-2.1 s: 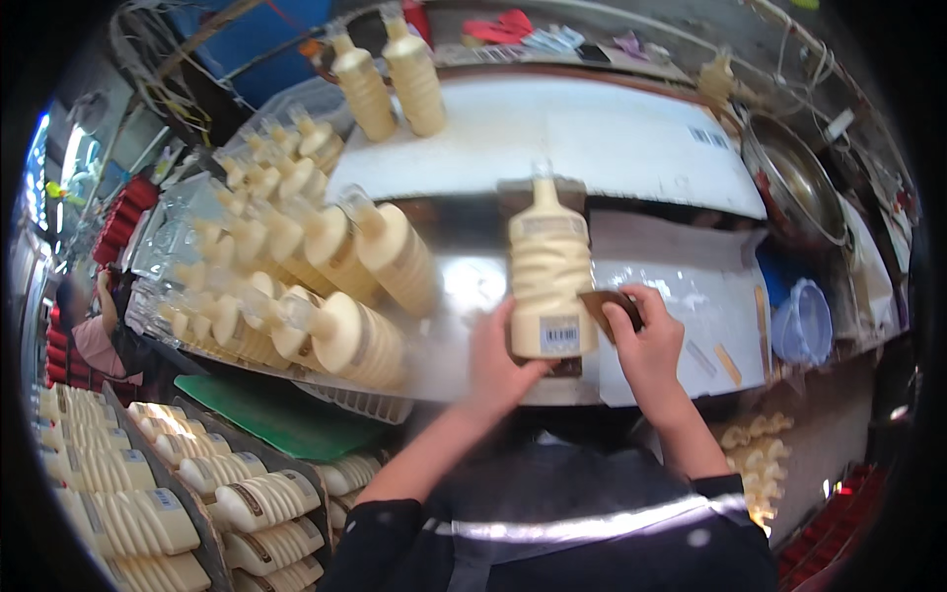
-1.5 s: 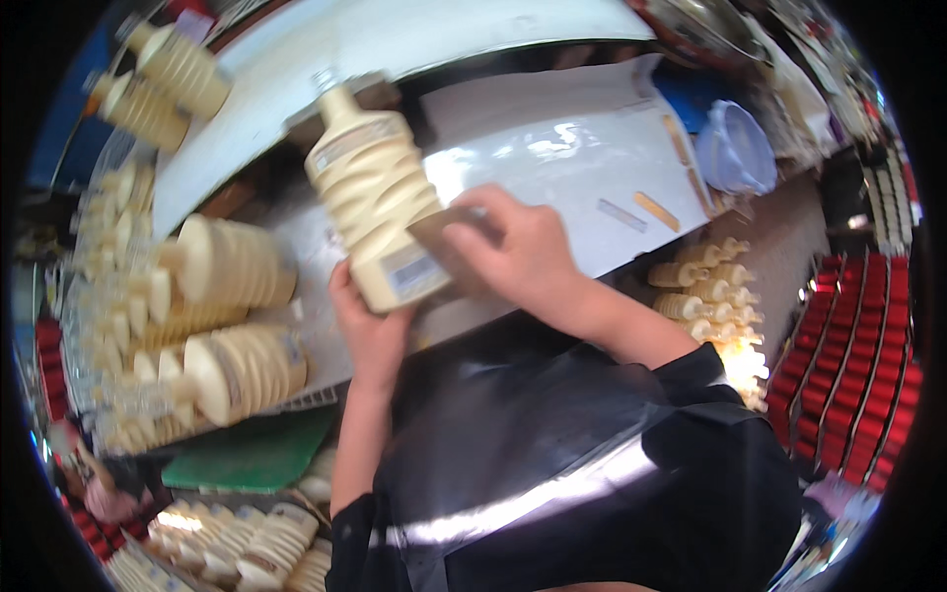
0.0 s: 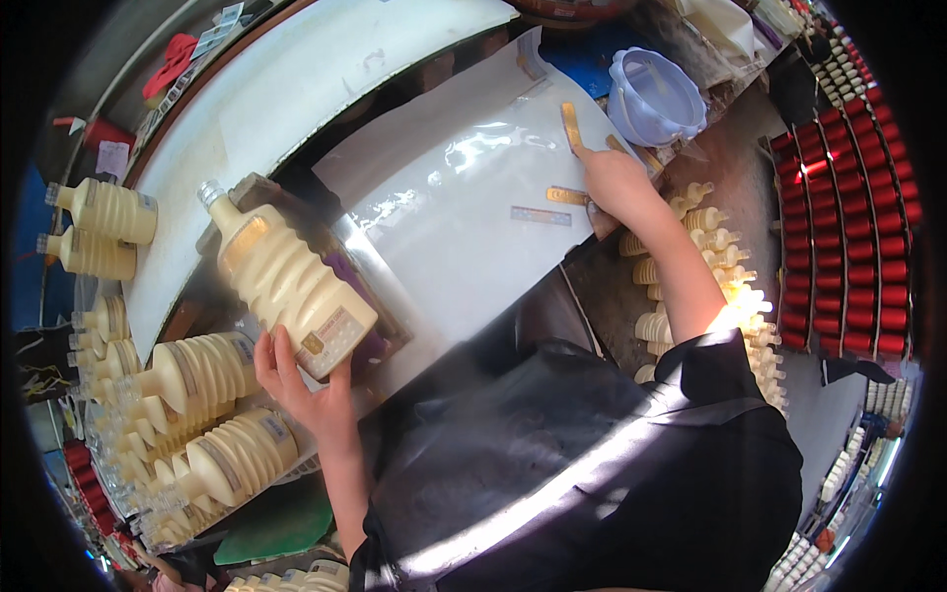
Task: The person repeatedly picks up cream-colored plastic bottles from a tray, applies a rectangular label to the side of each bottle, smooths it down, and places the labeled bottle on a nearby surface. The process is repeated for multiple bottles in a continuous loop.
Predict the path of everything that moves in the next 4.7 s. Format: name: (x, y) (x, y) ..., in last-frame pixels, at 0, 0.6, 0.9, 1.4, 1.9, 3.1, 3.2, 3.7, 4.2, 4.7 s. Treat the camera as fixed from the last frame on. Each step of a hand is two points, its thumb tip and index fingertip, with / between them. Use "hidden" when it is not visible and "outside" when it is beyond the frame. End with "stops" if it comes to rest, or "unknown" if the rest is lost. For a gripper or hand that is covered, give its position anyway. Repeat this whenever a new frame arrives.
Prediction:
cream ribbed bottle: (291, 281) (291, 280) (310, 270) (324, 272) (335, 269) (131, 182) (128, 182) (127, 181) (132, 165) (132, 165)
brown scraper card: (601, 221) (614, 251) (630, 245) (390, 245) (541, 247) (681, 272) (702, 302) (686, 322) (675, 334) (667, 343)
gold label strip: (567, 195) (577, 201) (599, 205) (275, 252) (463, 224) stops
gold label strip: (571, 127) (584, 148) stops
left hand: (341, 348)/(280, 324) (333, 348)/(271, 327) (309, 350)/(253, 325) (261, 317)/(236, 285) (222, 258)/(237, 233) (77, 162)/(73, 183) (85, 156)/(77, 174) (88, 154)/(63, 170) (122, 130)/(120, 113) (202, 188)/(207, 161)
right hand: (596, 167)/(581, 152) (607, 207)/(613, 216) (620, 196)/(624, 203) (307, 199)/(318, 197) (499, 208)/(511, 184) (638, 231)/(636, 241) (668, 269)/(668, 283) (676, 320)/(690, 319) (675, 326)/(687, 328) (674, 322)/(680, 324)

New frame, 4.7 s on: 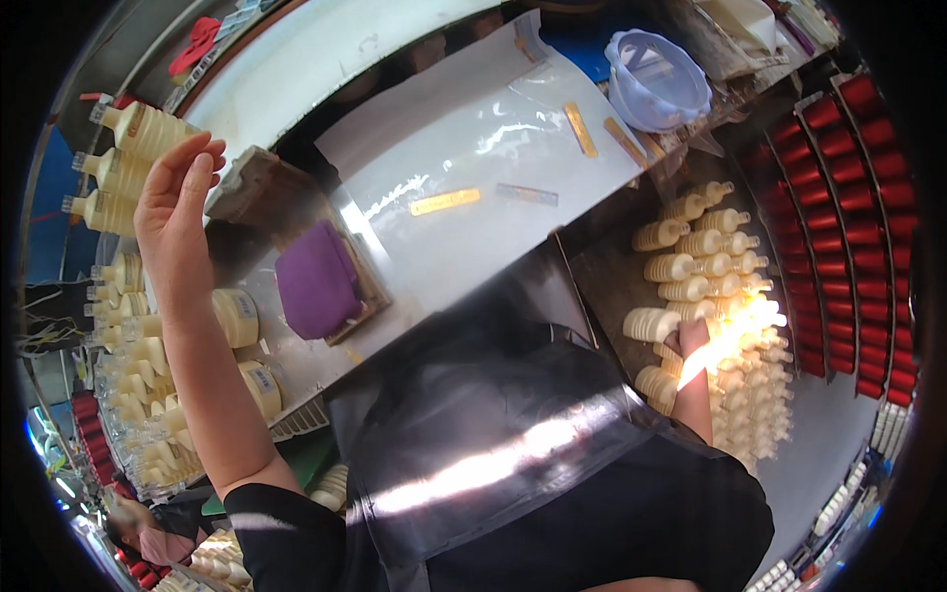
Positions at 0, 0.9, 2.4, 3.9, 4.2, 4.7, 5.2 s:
cream ribbed bottle: (653, 326) (288, 275) (296, 252) (303, 248) (287, 253) (300, 249) (296, 250)
brown scraper card: (673, 343) (387, 323) (525, 8) (502, 15) (372, 209) (356, 239) (505, 174)
left hand: (201, 156)/(209, 134) (272, 280)/(258, 244) (284, 271)/(247, 242) (304, 269)/(260, 242) (287, 253)/(225, 230) (296, 243)/(242, 229) (302, 266)/(251, 248)
right hand: (681, 322)/(688, 326) (293, 290)/(311, 227) outside outside (305, 182)/(293, 145) (290, 211)/(297, 167) (455, 122)/(458, 122)

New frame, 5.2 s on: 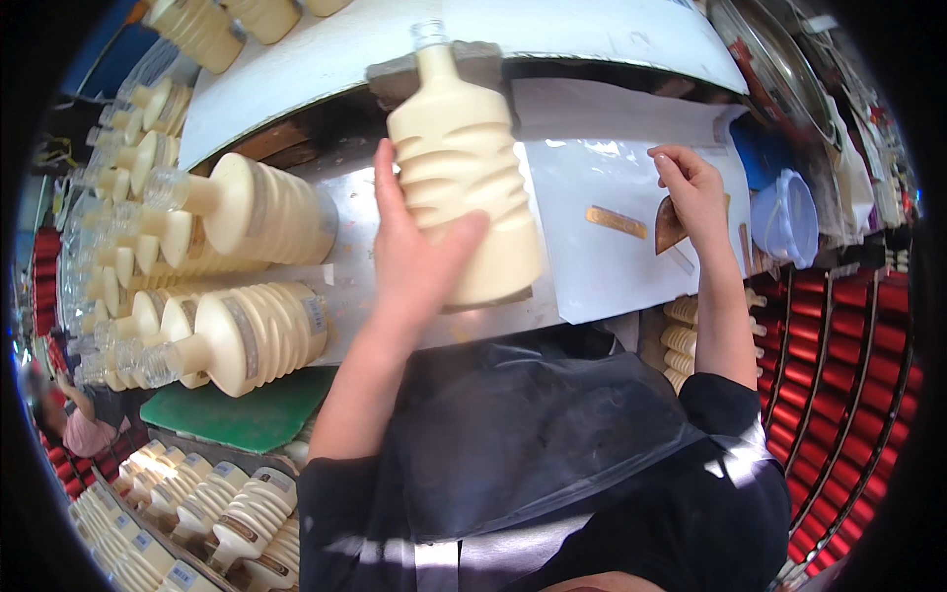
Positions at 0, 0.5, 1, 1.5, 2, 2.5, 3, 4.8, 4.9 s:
brown scraper card: (669, 226) (639, 308) (621, 340) (656, 355) (671, 346) (674, 342) (690, 332) (566, 165) (562, 172)
gold label strip: (616, 222) (610, 219) (584, 228) (623, 248) stops
silver label strip: (682, 259) (682, 259) (682, 259) (682, 259) (673, 248) (669, 251) (687, 276) (464, 123) (464, 123)
left hand: (478, 215)/(386, 150) (451, 220)/(382, 159) (469, 218)/(385, 161) unknown
right hand: (656, 156)/(649, 154) (641, 247)/(640, 237) (618, 284)/(606, 258) (656, 301)/(644, 273) (685, 296)/(682, 267) (695, 291)/(699, 274) (700, 285)/(696, 290) (514, 92)/(502, 90) (512, 90)/(497, 89)

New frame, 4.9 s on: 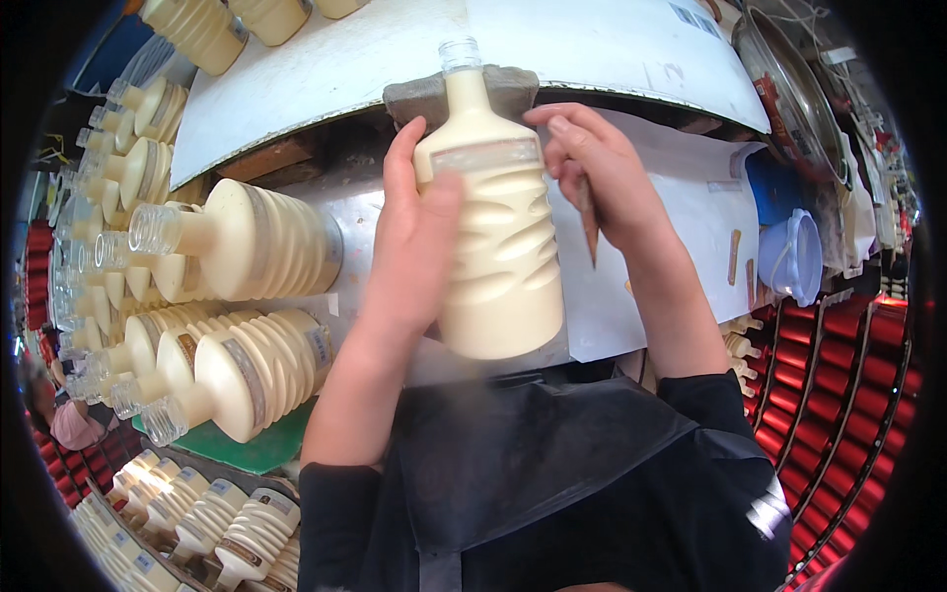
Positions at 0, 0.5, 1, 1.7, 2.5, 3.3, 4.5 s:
brown scraper card: (587, 218) (564, 250) (558, 248) (574, 254) (556, 253) (584, 265) (560, 248)
silver label strip: (485, 154) (476, 155) (473, 158) (459, 161) (462, 162) (491, 152) (488, 156)
left hand: (447, 167)/(424, 128) (452, 154)/(435, 127) (453, 157)/(434, 130) (401, 152)/(435, 132) (402, 153)/(437, 135) (496, 215)/(440, 154) (429, 148)/(437, 139)
right hand: (543, 125)/(525, 119) (521, 141)/(504, 129) (527, 134)/(502, 127) (542, 145)/(511, 125) (520, 144)/(506, 130) (556, 180)/(528, 159) (510, 153)/(530, 136)

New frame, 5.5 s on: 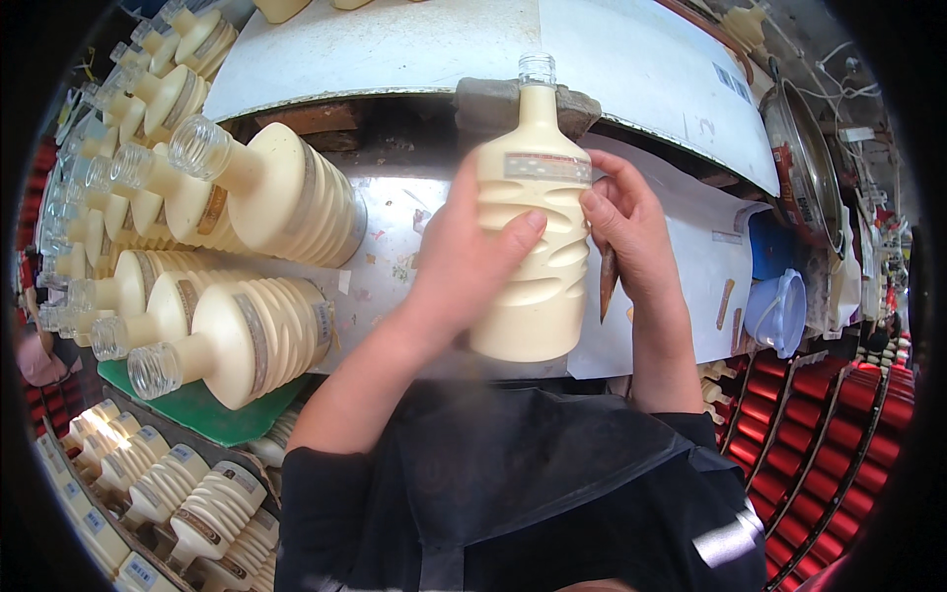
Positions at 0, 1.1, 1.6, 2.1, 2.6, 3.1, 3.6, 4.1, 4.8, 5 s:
brown scraper card: (607, 277) (603, 262) (595, 262) (595, 259) (615, 262) (616, 265) (602, 273) (585, 269) stops
silver label strip: (547, 167) (544, 168) (536, 170) (539, 168) (552, 169) (543, 170) (521, 168) stops
left hand: (541, 216)/(507, 153) (522, 193)/(487, 147) (504, 152)/(507, 151) (492, 160)/(496, 144) (537, 207)/(491, 147) (523, 201)/(489, 145) (494, 190)/(480, 140) (475, 157)/(474, 136) (479, 156)/(477, 135) (483, 157)/(477, 131)
right hand: (579, 190)/(577, 158) (576, 161)/(568, 146) (565, 170)/(565, 152) (563, 167)/(565, 152) (601, 161)/(571, 157) (603, 172)/(566, 156) (590, 176)/(557, 151) (560, 165)/(551, 152) (566, 164)/(556, 152) (571, 160)/(554, 155)

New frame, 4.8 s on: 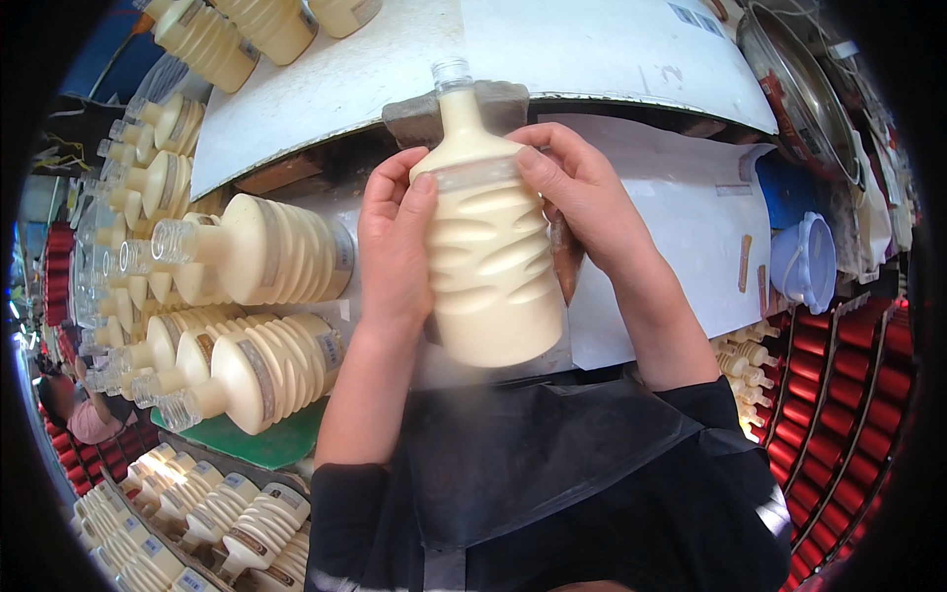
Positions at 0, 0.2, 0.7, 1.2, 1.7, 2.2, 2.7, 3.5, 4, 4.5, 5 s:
brown scraper card: (567, 256) (562, 257) (468, 110) (550, 113) (514, 113) (448, 106) (570, 136) (555, 234) (562, 256) (556, 251) (559, 263)
silver label strip: (473, 173) (473, 173) (462, 176) (478, 172) (469, 174) (463, 177) (484, 172) (492, 177) stops
left hand: (423, 175)/(423, 153) (427, 174)/(422, 149) (418, 161)/(445, 144) (414, 161)/(440, 144) (401, 159)/(450, 138) (380, 160)/(459, 129) (437, 168)/(426, 136) (485, 157)/(437, 129) (467, 159)/(436, 135) (466, 165)/(461, 142) (472, 165)/(470, 143)
right hand: (513, 158)/(508, 146) (517, 153)/(506, 150) (486, 105)/(489, 61) (554, 102)/(558, 65) (520, 98)/(520, 56) (458, 100)/(445, 49) (574, 103)/(555, 80) (506, 150)/(484, 146) (538, 161)/(529, 154) (530, 170)/(525, 161) (529, 175)/(525, 160)

